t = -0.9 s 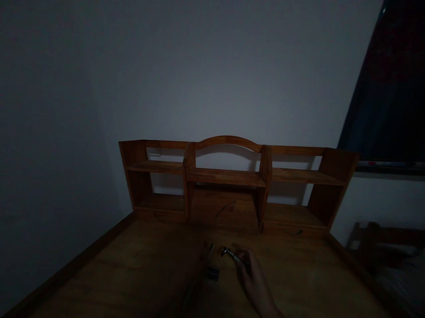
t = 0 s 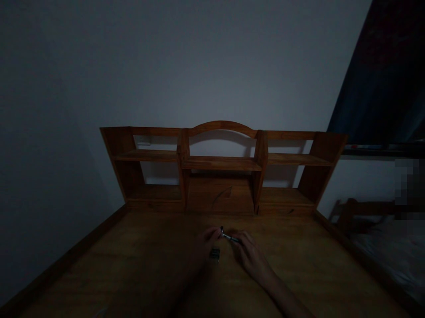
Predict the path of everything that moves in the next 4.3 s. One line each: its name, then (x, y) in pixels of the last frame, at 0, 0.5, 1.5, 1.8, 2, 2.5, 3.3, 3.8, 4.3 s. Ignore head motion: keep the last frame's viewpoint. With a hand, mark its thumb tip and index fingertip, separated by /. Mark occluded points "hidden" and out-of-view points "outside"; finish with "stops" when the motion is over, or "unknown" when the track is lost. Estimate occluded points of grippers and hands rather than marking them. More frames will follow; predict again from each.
silver and black razor handle: (232, 238) (234, 238) (237, 241) (239, 246) (240, 247) stops
dark razor blade cartridge: (221, 231) (221, 234) (226, 235) (228, 238) stops
left hand: (220, 230)/(223, 234) (220, 230)/(222, 238) (226, 236)/(227, 237) (224, 239)/(229, 239) (224, 240)/(230, 240) (225, 241)/(231, 241) (226, 241)/(231, 243) (227, 240)/(229, 244) (227, 238)/(231, 240)
right hand: (239, 244)/(231, 238) (240, 244)/(233, 239) (242, 248)/(234, 241) (236, 250)/(232, 245) (235, 248)/(234, 247) (235, 249)/(235, 252) (234, 249)/(232, 250) stops

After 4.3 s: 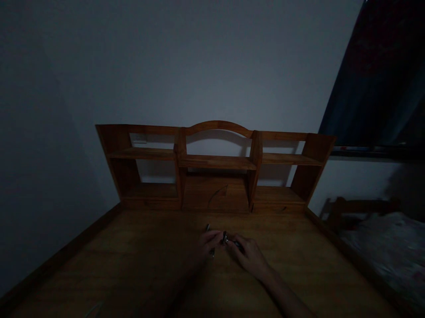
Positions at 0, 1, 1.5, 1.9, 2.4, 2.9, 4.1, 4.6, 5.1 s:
silver and black razor handle: (236, 244) (237, 243) (240, 239) (241, 238) (241, 240) (238, 243) (233, 241) (237, 234) (237, 232)
dark razor blade cartridge: (224, 237) (223, 236) (219, 233) (214, 251) (214, 251) (213, 250) (212, 247) stops
left hand: (222, 234)/(226, 237) (220, 234)/(223, 236) (216, 231)/(219, 233) (212, 244)/(213, 245) (210, 252)/(211, 255) (212, 252)/(210, 256) (207, 233)/(204, 234) (206, 230)/(206, 230) (212, 230)/(214, 223)
right hand: (231, 244)/(227, 245) (231, 242)/(231, 248) (236, 236)/(234, 241) (237, 235)/(235, 240) (236, 238)/(235, 242) (234, 242)/(230, 243) (235, 247)/(227, 238) (237, 238)/(231, 231) (239, 235)/(235, 234)

